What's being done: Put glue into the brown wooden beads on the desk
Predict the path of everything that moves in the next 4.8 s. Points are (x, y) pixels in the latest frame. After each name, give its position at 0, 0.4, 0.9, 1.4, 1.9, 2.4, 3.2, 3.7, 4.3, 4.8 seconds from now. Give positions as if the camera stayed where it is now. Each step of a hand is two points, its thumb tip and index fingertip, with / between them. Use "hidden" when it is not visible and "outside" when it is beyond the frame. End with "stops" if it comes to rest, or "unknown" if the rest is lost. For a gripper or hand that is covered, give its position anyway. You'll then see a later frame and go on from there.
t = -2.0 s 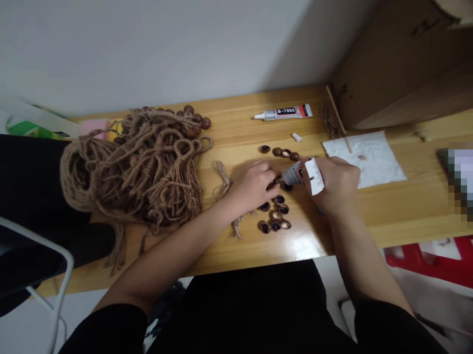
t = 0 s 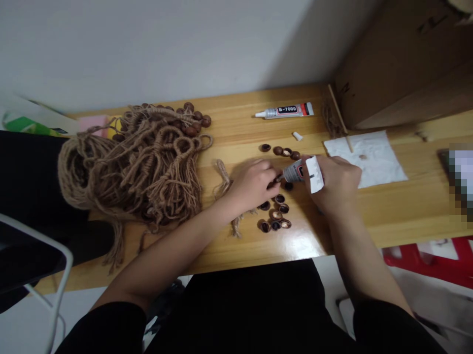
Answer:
large silver glue tube: (302, 172) (304, 173) (304, 173) (302, 173) (303, 173) (305, 173) (326, 164) (355, 156) stops
brown wooden bead: (265, 148) (265, 148) (265, 148) (265, 148) (265, 148) (265, 148) (265, 148) (265, 148) (265, 148) (267, 160)
left hand: (279, 182)/(275, 180) (279, 182)/(275, 181) (278, 182)/(274, 181) (279, 182)/(276, 180) (279, 182)/(275, 180) (279, 182)/(274, 180) (279, 181)/(278, 180) (290, 189)/(280, 180) (284, 170)/(277, 150) (289, 175)/(282, 158)
right hand: (305, 164)/(303, 169) (305, 163)/(307, 172) (305, 163)/(308, 174) (306, 164)/(303, 170) (306, 164)/(302, 168) (304, 160)/(307, 175) (321, 149)/(326, 173) (338, 139)/(338, 160) (340, 138)/(342, 159) (348, 138)/(346, 157)

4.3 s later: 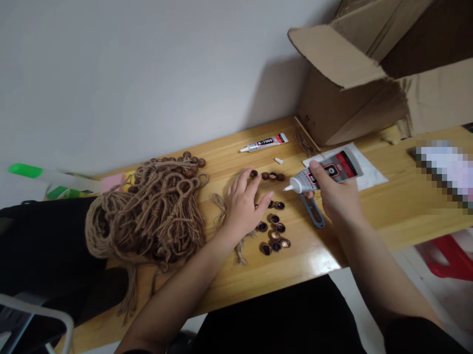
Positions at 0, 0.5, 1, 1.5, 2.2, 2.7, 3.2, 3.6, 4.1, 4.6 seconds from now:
brown wooden bead: (253, 174) (258, 184) (262, 195) stops
left hand: (271, 193)/(263, 177) (276, 197)/(269, 183) (266, 193)/(265, 197) (263, 193)/(259, 197) (259, 194)/(260, 189) (259, 193)/(262, 188) (260, 194)/(263, 190) (262, 193)/(263, 195) (260, 192)/(262, 196) (257, 193)/(257, 197)

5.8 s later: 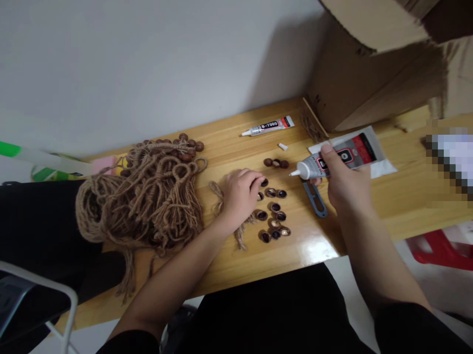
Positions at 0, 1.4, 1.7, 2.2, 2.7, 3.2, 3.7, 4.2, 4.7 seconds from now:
left hand: (262, 177)/(264, 182) (262, 180)/(268, 177) (261, 179)/(266, 178) (259, 178)/(266, 177) (267, 183)/(268, 177) (268, 184)/(269, 178) (261, 184)/(268, 175) (264, 183)/(269, 178) (256, 184)/(264, 170)

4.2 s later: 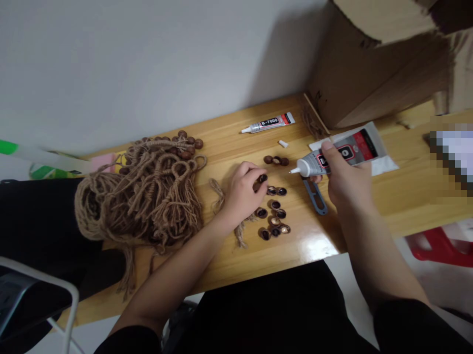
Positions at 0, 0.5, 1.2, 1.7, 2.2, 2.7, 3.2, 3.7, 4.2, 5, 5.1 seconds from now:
large silver glue tube: (338, 152) (339, 152) (338, 152) (337, 152) (337, 152) (303, 167) (291, 172) stops
right hand: (322, 140)/(331, 154) (323, 140)/(329, 153) (321, 141)/(333, 150) (322, 141)/(334, 151) (321, 142)/(334, 150) (299, 154)/(303, 173) (292, 164)/(289, 169) (291, 171)/(291, 172) stops

